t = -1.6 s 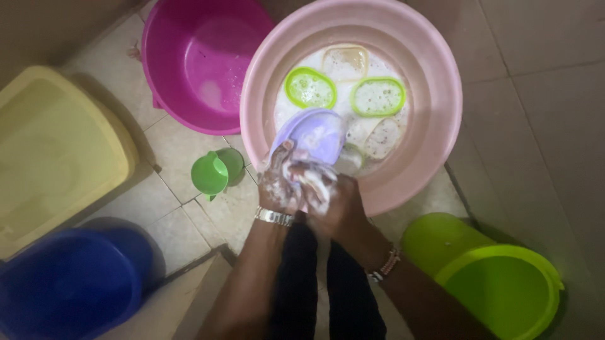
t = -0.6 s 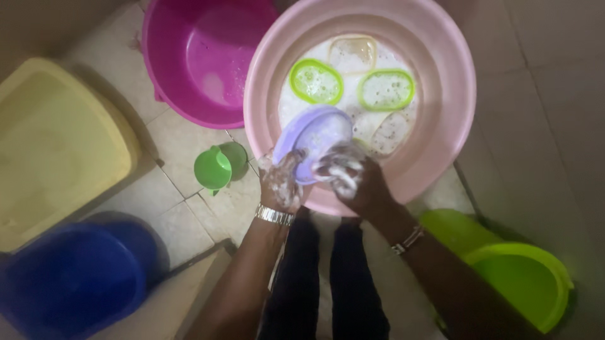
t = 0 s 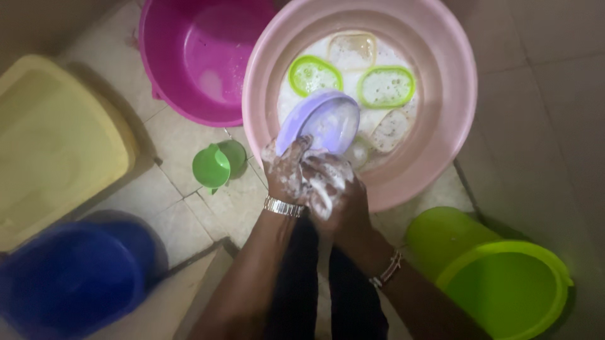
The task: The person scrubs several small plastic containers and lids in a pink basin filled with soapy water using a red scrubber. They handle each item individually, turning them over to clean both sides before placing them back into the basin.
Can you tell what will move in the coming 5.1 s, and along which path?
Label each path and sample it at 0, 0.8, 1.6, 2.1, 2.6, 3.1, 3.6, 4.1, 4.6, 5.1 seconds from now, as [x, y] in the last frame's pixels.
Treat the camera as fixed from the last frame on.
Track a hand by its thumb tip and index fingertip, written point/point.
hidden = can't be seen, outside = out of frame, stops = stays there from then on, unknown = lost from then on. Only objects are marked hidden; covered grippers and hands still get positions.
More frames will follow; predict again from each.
purple slotted soap dish: [320, 127] [313, 145] [312, 145] [293, 146] [299, 142] [309, 143] [318, 137] [320, 142] [334, 142] [327, 155]
soapy red scrubber: [317, 177] [343, 163] [345, 157] [352, 111] [346, 119] [332, 156] [321, 177] [340, 163] [335, 171] [349, 169]
left hand: [307, 149]/[308, 142] [307, 154]/[307, 144] [308, 155]/[301, 145] [286, 155]/[278, 145] [300, 148]/[294, 139] [309, 161]/[304, 148] [312, 149]/[306, 139] [318, 153]/[312, 144] [309, 150]/[312, 144] [309, 150]/[314, 145]
right hand: [320, 187]/[311, 171] [342, 165]/[335, 156] [345, 163]/[337, 156] [351, 122]/[351, 112] [339, 134]/[345, 115] [335, 164]/[331, 151] [325, 181]/[322, 162] [336, 172]/[331, 156] [334, 182]/[329, 168] [346, 184]/[340, 175]

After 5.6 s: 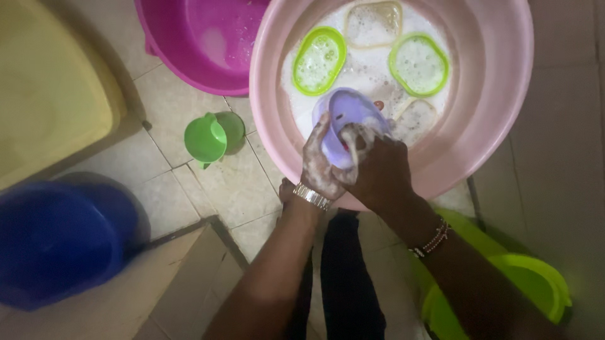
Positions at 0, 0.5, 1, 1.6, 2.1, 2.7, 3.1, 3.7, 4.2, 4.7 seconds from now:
purple slotted soap dish: [348, 125] [342, 153] [348, 165] [342, 143] [341, 157] [339, 153] [339, 158] [334, 139] [342, 149] [345, 140]
soapy red scrubber: [352, 144] [343, 173] [350, 138] [338, 157] [344, 125] [342, 133] [342, 124] [333, 131] [377, 82] [391, 98]
left hand: [326, 113]/[364, 110] [304, 145]/[351, 133] [331, 126]/[352, 104] [315, 118]/[337, 92] [327, 121]/[348, 99] [318, 117]/[344, 96] [314, 119]/[345, 96] [308, 116]/[340, 96] [315, 117]/[349, 101] [319, 116]/[356, 107]
right hand: [328, 167]/[343, 125] [349, 194]/[328, 168] [336, 149]/[344, 135] [329, 166]/[329, 153] [334, 147]/[336, 130] [333, 156]/[338, 136] [334, 134]/[343, 120] [328, 136]/[335, 123] [378, 83]/[381, 73] [392, 94]/[396, 79]

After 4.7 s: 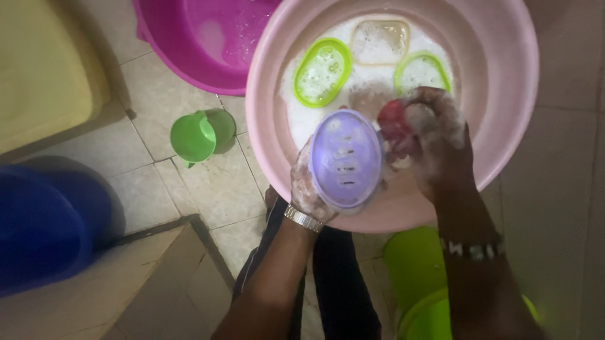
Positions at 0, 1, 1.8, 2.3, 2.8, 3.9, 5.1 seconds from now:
purple slotted soap dish: [346, 159] [354, 172] [340, 177] [347, 154] [351, 169] [355, 156] [383, 200]
soapy red scrubber: [396, 121] [361, 118] [340, 139] [341, 171] [367, 129] [363, 164] [444, 176]
left hand: [321, 132]/[358, 126] [329, 135]/[365, 133] [329, 137]/[363, 133] [328, 138]/[362, 132] [332, 143]/[364, 136] [349, 154]/[367, 144] [335, 162]/[399, 138]
right hand: [398, 118]/[402, 102] [348, 161]/[362, 125] [333, 160]/[348, 134] [334, 176]/[345, 150] [346, 140]/[357, 120] [356, 168]/[372, 155] [419, 167]/[439, 135]

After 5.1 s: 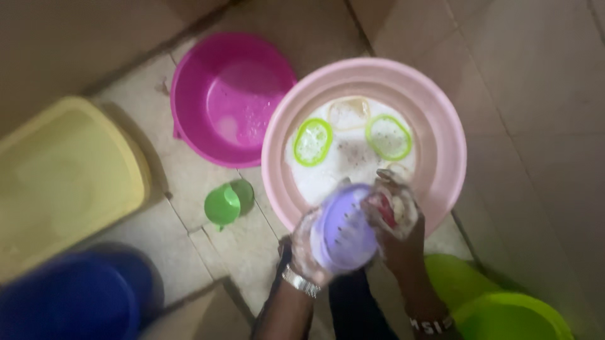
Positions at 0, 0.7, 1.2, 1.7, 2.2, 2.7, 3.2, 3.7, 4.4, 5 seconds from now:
purple slotted soap dish: [346, 228] [335, 190] [334, 179] [331, 154] [324, 159] [324, 175] [327, 176] [326, 175] [328, 171] [325, 166]
soapy red scrubber: [384, 208] [370, 188] [375, 172] [375, 160] [362, 166] [345, 191] [346, 196] [341, 187] [345, 192] [345, 185]
left hand: [311, 206]/[351, 187] [322, 212]/[335, 200] [320, 199]/[327, 187] [301, 151]/[307, 137] [318, 162]/[319, 138] [307, 163]/[333, 153] [333, 199]/[338, 181] [324, 191]/[334, 177] [321, 183]/[335, 173] [315, 172]/[330, 164]
right hand: [366, 204]/[376, 182] [363, 188]/[372, 175] [370, 173]/[373, 160] [373, 153]/[372, 138] [363, 172]/[363, 159] [346, 209]/[337, 186] [343, 197]/[337, 184] [338, 187]/[335, 179] [338, 188]/[341, 174] [338, 183]/[347, 165]

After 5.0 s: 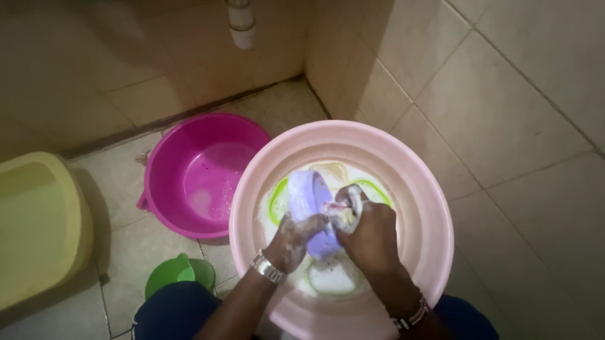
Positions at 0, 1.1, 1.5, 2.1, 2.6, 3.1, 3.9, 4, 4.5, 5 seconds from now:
purple slotted soap dish: [314, 213] [320, 217] [334, 228] [308, 204] [307, 200] [314, 189] [307, 190] [314, 194] [326, 211] [324, 205]
soapy red scrubber: [337, 212] [343, 187] [372, 172] [351, 214] [351, 211] [318, 212] [319, 188] [325, 187] [340, 192] [337, 190]
left hand: [303, 219]/[319, 211] [320, 239]/[331, 225] [343, 254]/[346, 233] [290, 193]/[307, 186] [288, 192]/[303, 182] [296, 188]/[311, 176] [311, 204]/[316, 195] [316, 204]/[316, 212] [317, 209]/[319, 211] [325, 215]/[317, 227]
right hand: [330, 209]/[340, 188] [331, 192]/[345, 179] [351, 173]/[367, 165] [339, 226]/[338, 214] [340, 223]/[344, 208] [315, 213]/[313, 200] [313, 188]/[318, 171] [316, 193]/[317, 177] [331, 197]/[335, 186] [331, 194]/[336, 183]

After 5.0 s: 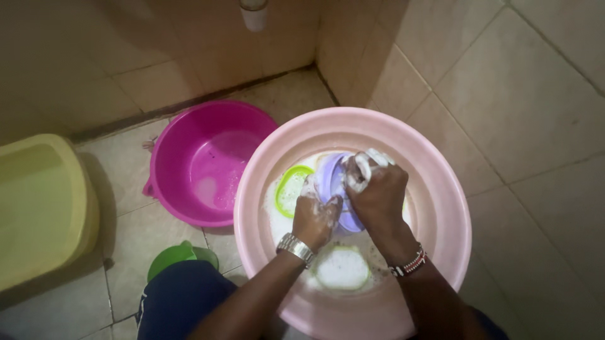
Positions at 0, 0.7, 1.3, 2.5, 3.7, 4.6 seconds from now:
purple slotted soap dish: [337, 190] [340, 175] [338, 168] [344, 173] [318, 160] [324, 161]
soapy red scrubber: [354, 174] [337, 195] [342, 198] [324, 206] [380, 175] [340, 200]
left hand: [338, 200]/[329, 212] [323, 180]/[331, 180] [318, 186]/[322, 170] [324, 178]/[320, 163] [281, 168]/[287, 155] [285, 164]/[299, 153]
right hand: [346, 178]/[353, 166] [335, 196]/[331, 187] [344, 207]/[338, 186] [313, 219]/[318, 206] [373, 183]/[374, 165] [345, 213]/[338, 192]

